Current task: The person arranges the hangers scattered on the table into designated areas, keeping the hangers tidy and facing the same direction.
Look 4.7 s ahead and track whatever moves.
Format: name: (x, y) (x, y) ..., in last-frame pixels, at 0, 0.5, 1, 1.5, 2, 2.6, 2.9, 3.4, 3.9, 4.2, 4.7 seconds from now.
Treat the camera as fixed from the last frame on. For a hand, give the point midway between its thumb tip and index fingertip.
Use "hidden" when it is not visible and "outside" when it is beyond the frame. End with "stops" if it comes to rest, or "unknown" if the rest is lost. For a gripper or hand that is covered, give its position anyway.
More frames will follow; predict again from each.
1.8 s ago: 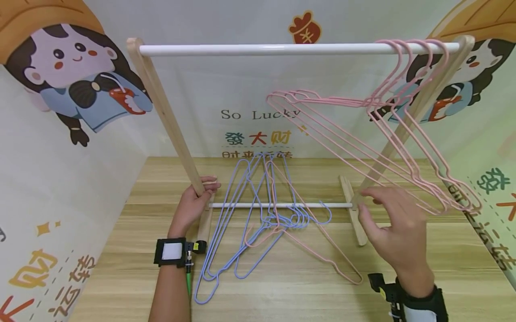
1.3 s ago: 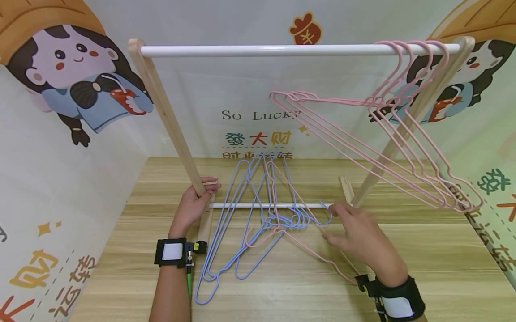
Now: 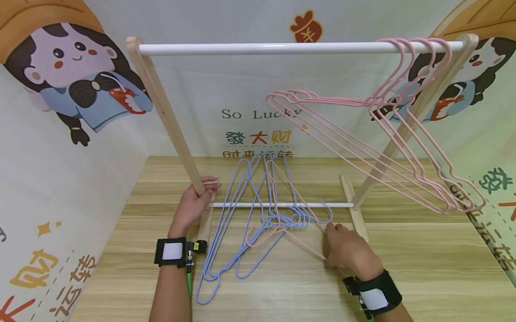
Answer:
pink wire hanger: (302, 224) (306, 220) (314, 214) (320, 211) (319, 204) (318, 193) (320, 180) (318, 168) (326, 148) (345, 132) (351, 127)
right hand: (317, 240) (321, 235) (330, 228) (341, 222) (336, 221) (337, 210) (340, 201) (349, 196) (372, 189) (387, 185) (386, 186)

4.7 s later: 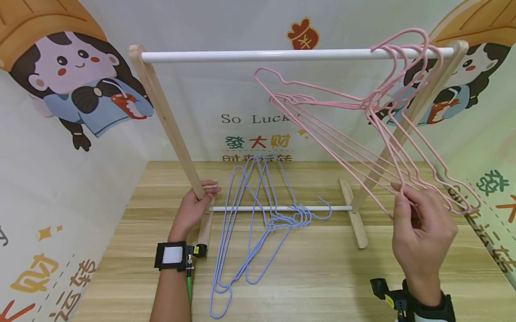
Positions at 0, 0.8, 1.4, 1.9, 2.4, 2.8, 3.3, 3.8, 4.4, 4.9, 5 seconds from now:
pink wire hanger: (348, 131) (342, 133) (345, 139) stops
left hand: (212, 186) (212, 186) (212, 186) (212, 186) (210, 183) (197, 179) (198, 190) (240, 214) (251, 227) (255, 236) (257, 237)
right hand: (383, 189) (377, 185) (386, 181) (403, 185) (390, 196) (350, 200) (328, 202) (346, 211) (341, 186) (333, 185) (333, 185)

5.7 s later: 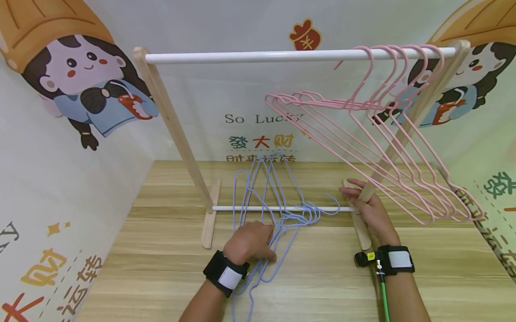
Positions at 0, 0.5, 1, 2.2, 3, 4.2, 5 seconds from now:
blue wire hanger: (253, 239) (259, 235) (275, 227) (244, 221) (226, 201) (201, 186) (175, 140)
left hand: (263, 244) (269, 238) (269, 225) (240, 219) (222, 200) (184, 170) (142, 125)

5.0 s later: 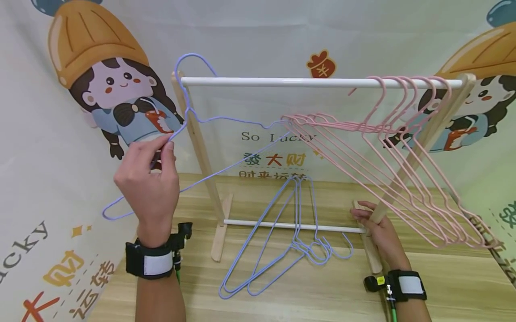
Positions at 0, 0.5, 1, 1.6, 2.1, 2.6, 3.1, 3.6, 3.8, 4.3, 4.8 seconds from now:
blue wire hanger: (196, 154) (201, 156) (209, 160) stops
blue wire hanger: (269, 240) (269, 240) (269, 240) (269, 240) (269, 240) (269, 240) (272, 237) (268, 233) (266, 233) (267, 234) (264, 227)
left hand: (170, 138) (177, 146) (178, 164) (185, 174) (254, 218) (262, 243) (264, 242) (262, 241) (261, 240) (259, 240) (257, 229)

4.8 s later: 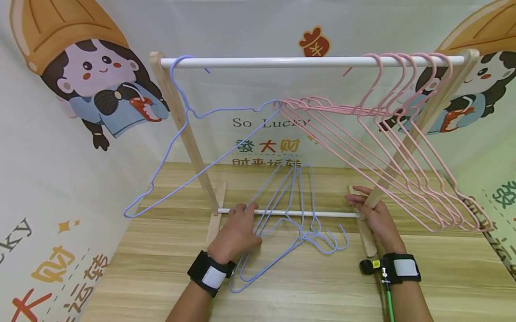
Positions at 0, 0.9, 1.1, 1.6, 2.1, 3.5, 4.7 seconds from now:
blue wire hanger: (258, 216) (237, 192) (234, 186) (223, 164) (218, 142) (222, 150) (224, 148)
left hand: (252, 217) (226, 197) (219, 199) (209, 181) (208, 158) (195, 160) (274, 214)

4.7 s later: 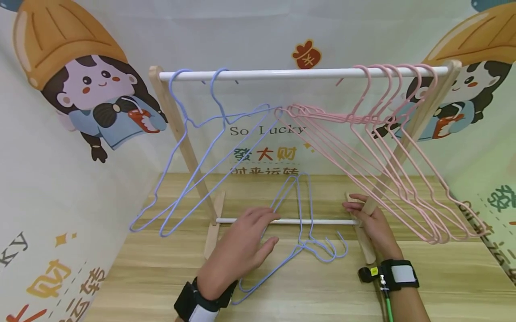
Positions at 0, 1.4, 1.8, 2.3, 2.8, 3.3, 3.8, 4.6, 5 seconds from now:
blue wire hanger: (277, 240) (279, 239) (278, 236) (272, 213) (264, 206) (260, 203) (255, 203) (267, 184) (257, 177)
left hand: (272, 222) (268, 244) (266, 236) (258, 217) (256, 216) (248, 219) (243, 221) (254, 200) (248, 188)

